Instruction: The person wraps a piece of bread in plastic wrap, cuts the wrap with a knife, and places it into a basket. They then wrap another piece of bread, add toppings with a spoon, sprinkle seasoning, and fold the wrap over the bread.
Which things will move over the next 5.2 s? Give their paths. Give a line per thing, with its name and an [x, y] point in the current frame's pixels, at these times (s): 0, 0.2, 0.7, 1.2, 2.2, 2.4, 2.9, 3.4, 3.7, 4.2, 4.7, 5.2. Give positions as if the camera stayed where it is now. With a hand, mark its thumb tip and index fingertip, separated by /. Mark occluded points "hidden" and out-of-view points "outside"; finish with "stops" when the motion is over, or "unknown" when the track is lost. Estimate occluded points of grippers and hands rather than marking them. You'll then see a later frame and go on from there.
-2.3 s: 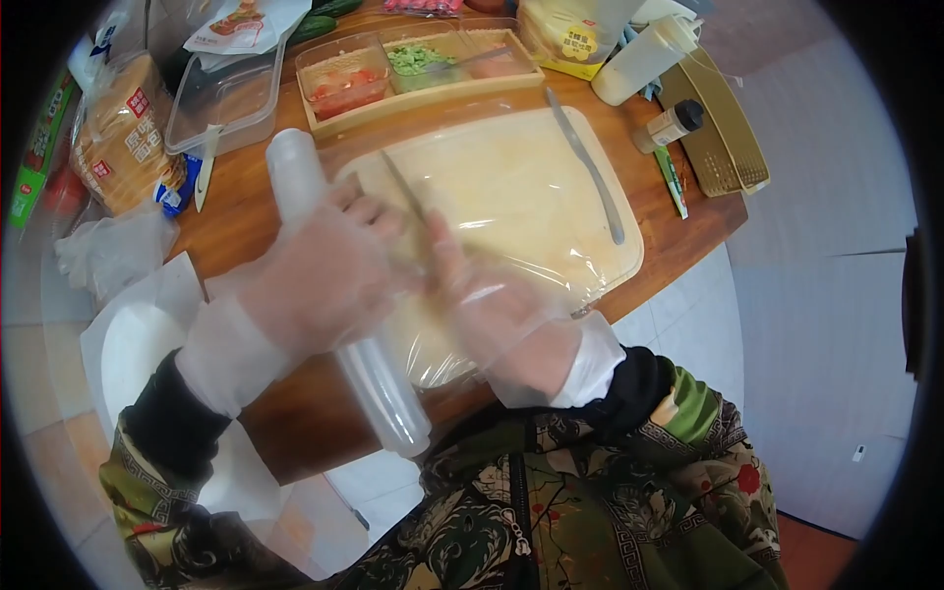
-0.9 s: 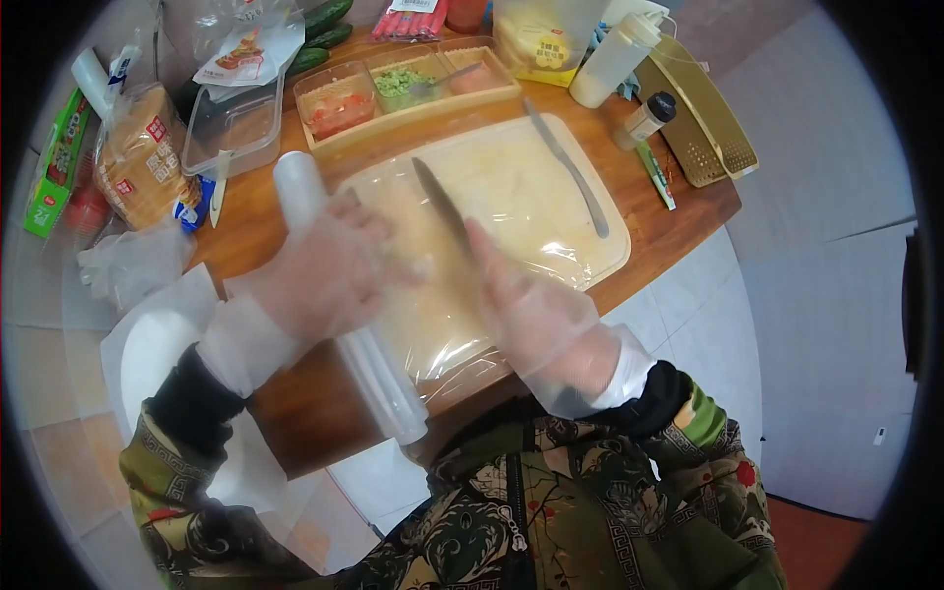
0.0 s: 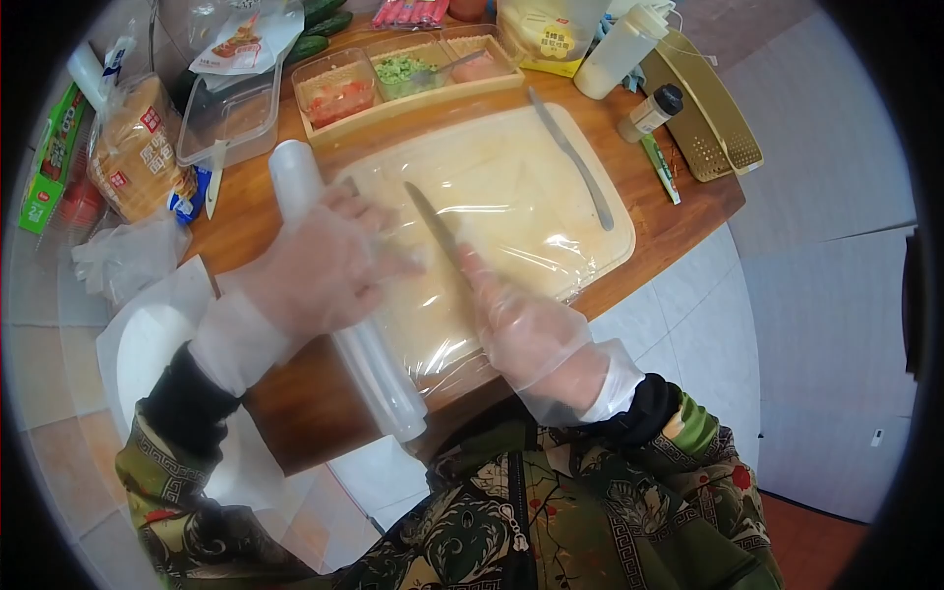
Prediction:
kitchen knife with cream handle: [457, 257] [466, 253] [450, 265] [448, 266] [492, 330] [504, 348] [473, 291] [464, 282] [453, 272] [485, 325] [585, 309] [624, 174]
left hand: [367, 284]/[409, 273] [366, 281]/[409, 272] [366, 282]/[405, 263] [361, 275]/[395, 244] [364, 274]/[394, 242] [364, 274]/[396, 243] [362, 274]/[392, 242] [364, 275]/[393, 240] [361, 275]/[394, 242] [359, 277]/[393, 243] [359, 279]/[395, 242] [356, 289]/[378, 262]
right hand: [485, 315]/[475, 239] [497, 315]/[484, 239] [484, 328]/[470, 245] [482, 345]/[468, 254] [527, 407]/[514, 326] [539, 410]/[526, 336] [505, 362]/[494, 281] [487, 346]/[482, 264] [482, 339]/[477, 255] [519, 394]/[512, 315] [609, 386]/[597, 315] [622, 185]/[617, 139]

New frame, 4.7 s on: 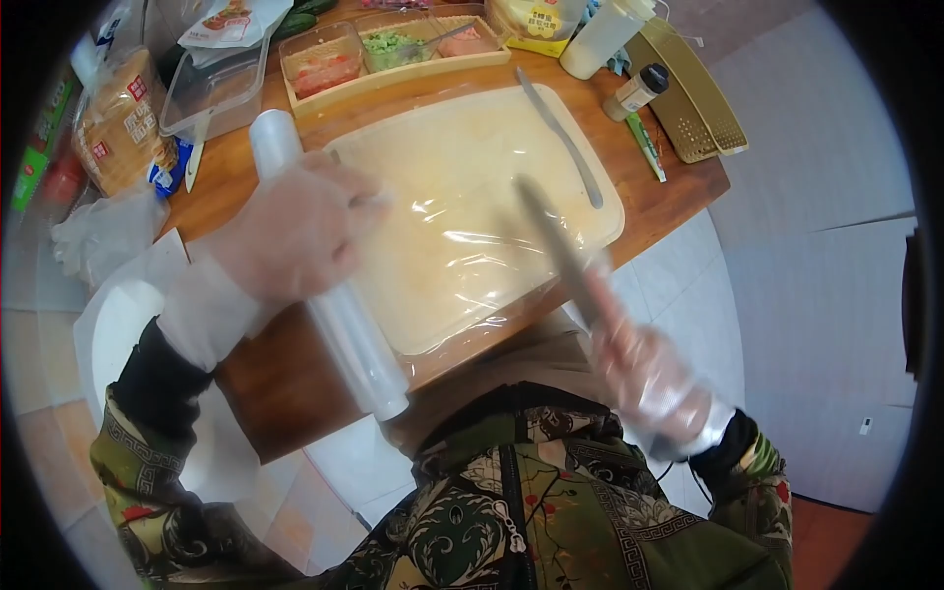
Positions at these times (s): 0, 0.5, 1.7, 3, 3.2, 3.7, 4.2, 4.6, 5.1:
kitchen knife with cream handle: [575, 277] [610, 149] [598, 147] stops
roll of clear plastic wrap: [320, 268] [317, 260] [315, 247] [339, 236] [339, 236] [339, 236] [312, 262] stops
left hand: [341, 244]/[379, 207] [338, 253]/[362, 226] [340, 275]/[364, 236] [570, 209]/[558, 207] [569, 212]/[555, 213] [553, 162]/[556, 151] [291, 181]/[218, 139] [308, 178]/[242, 162] [323, 179]/[253, 151]
right hand: [603, 355]/[589, 281] [609, 159]/[604, 113] [592, 183]/[593, 176] [593, 236]/[601, 240] [602, 234]/[612, 235] [594, 239]/[602, 237] [539, 94]/[528, 94] [491, 91]/[476, 79] [470, 75]/[473, 95]

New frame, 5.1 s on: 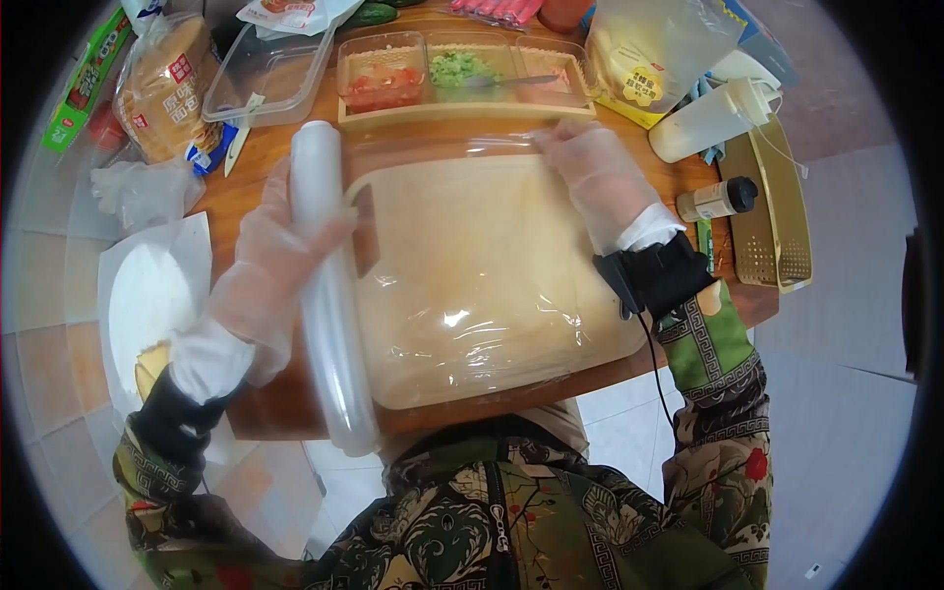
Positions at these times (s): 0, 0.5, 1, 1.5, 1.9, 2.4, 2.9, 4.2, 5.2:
kitchen knife with cream handle: [654, 247] [654, 247] [654, 247] [654, 247] [654, 247] [654, 247] hidden [652, 240] [473, 278]
roll of clear plastic wrap: [327, 289] [327, 292] [327, 296] [328, 299] [329, 308] [332, 321] [331, 316] [330, 322] [345, 318]
left hand: [349, 217]/[292, 158] [347, 221]/[297, 155] [348, 222]/[307, 156] [354, 218]/[302, 157] [346, 226]/[308, 160] [347, 245]/[316, 175] [352, 248]/[313, 181] [339, 248]/[279, 181] [367, 316]/[384, 279]
right hand: [539, 134]/[539, 154] [541, 137]/[559, 151] [605, 262]/[616, 261] [591, 356]/[609, 356] [598, 361]/[611, 364] [630, 326]/[646, 331] [552, 153]/[566, 159] [655, 279]/[663, 250] [501, 347]/[480, 256]

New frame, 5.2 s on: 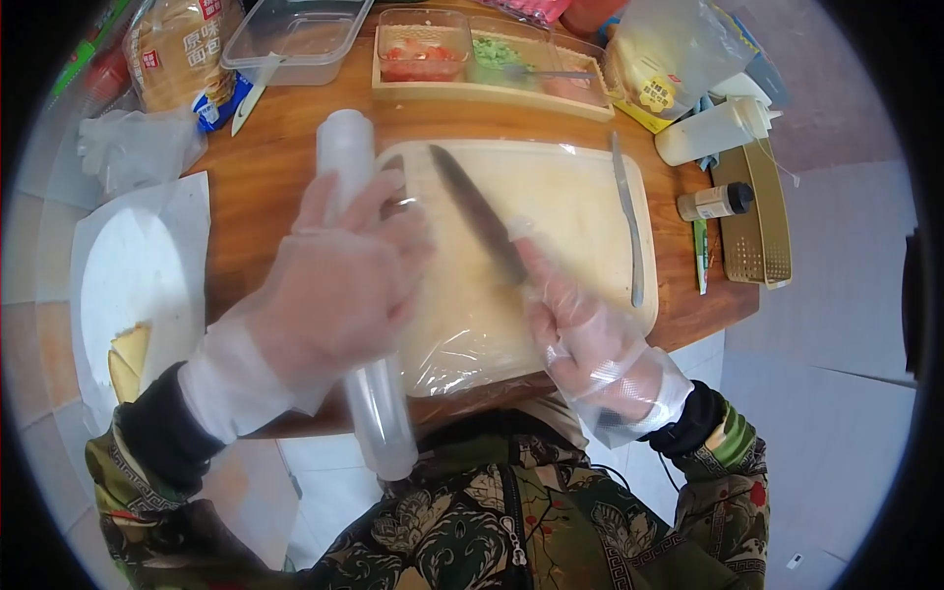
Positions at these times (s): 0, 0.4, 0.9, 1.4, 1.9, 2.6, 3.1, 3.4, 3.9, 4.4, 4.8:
kitchen knife with cream handle: [509, 258] [496, 259] [475, 259] [461, 245] [453, 219] [454, 216] [445, 185] [450, 197] [571, 209] [656, 260] [641, 210]
left hand: [400, 292]/[418, 253] [401, 291]/[419, 252] [403, 291]/[419, 254] [393, 294]/[418, 255] [390, 293]/[415, 258] [389, 298]/[415, 269] [393, 300]/[413, 276] [389, 300]/[415, 270] [390, 299]/[428, 264] [387, 269]/[436, 227] [340, 199]/[315, 115]
right hand: [542, 326]/[527, 234] [521, 318]/[519, 230] [491, 327]/[504, 223] [474, 309]/[494, 212] [459, 273]/[481, 184] [454, 278]/[480, 197] [443, 251]/[474, 154] [443, 254]/[473, 158] [569, 252]/[596, 166] [644, 284]/[642, 254] [638, 212]/[629, 198]

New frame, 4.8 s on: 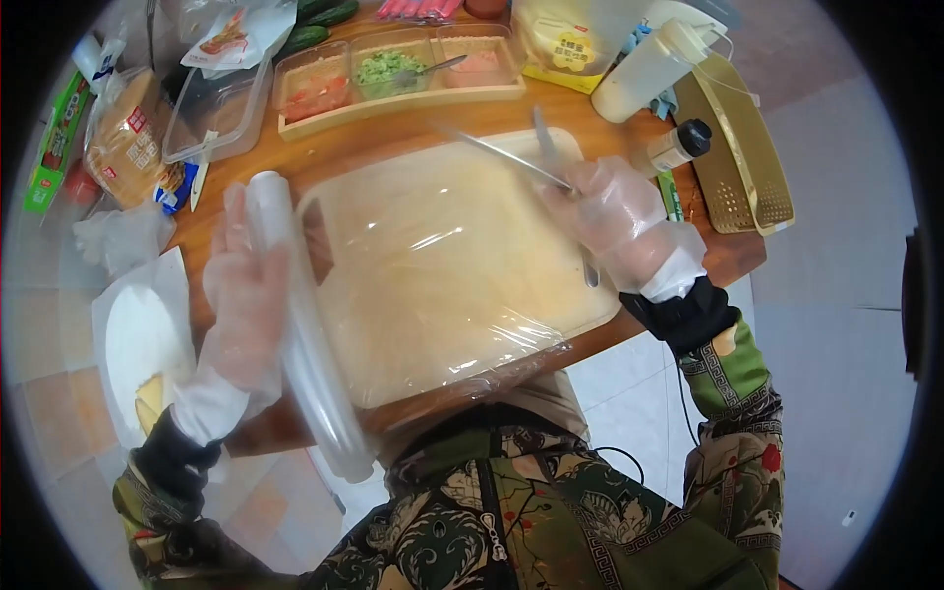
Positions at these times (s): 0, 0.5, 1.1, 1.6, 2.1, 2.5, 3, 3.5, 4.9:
kitchen knife with cream handle: [558, 181] [623, 179] [550, 139] stops
left hand: [272, 249]/[234, 187] [284, 252]/[245, 195] [287, 250]/[252, 193] [287, 242]/[249, 189] [302, 235]/[324, 179] [303, 237]/[320, 181] [298, 237]/[319, 182] [321, 189]/[326, 156] [323, 174]/[320, 171]
right hand: [550, 185]/[545, 172] [612, 195]/[617, 149] [544, 150]/[533, 133] [473, 140]/[474, 132] [479, 130]/[487, 139] [481, 130]/[497, 136] [486, 127]/[500, 137] [490, 122]/[488, 122] [370, 160]/[351, 127]

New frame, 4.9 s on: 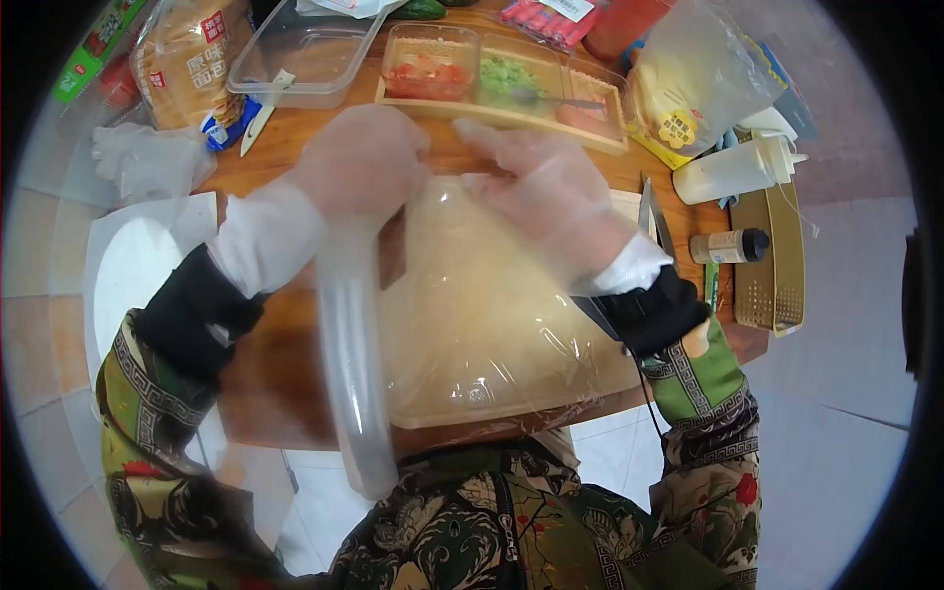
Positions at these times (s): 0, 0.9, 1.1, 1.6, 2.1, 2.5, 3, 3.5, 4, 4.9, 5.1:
roll of clear plastic wrap: [350, 322] [348, 322] [348, 321] [348, 322] [347, 322] [345, 320] [344, 319] [346, 318] [341, 332] stops
left hand: [417, 168]/[412, 163] [413, 168]/[400, 166] [411, 166]/[395, 162] [411, 165]/[390, 162] [411, 161]/[386, 158] [410, 163]/[385, 160] [425, 148]/[389, 145] [370, 135]/[324, 94] [375, 185]/[312, 119] [340, 188]/[300, 132] [356, 184]/[340, 119]
right hand: [480, 174]/[470, 132] [455, 172]/[471, 175] [455, 176]/[473, 174] [450, 168]/[465, 170] [455, 164]/[470, 167] [475, 143]/[481, 148] [597, 153]/[599, 156] [609, 180]/[611, 193] [574, 184]/[576, 184] [575, 179]/[582, 183] [579, 182]/[584, 186]

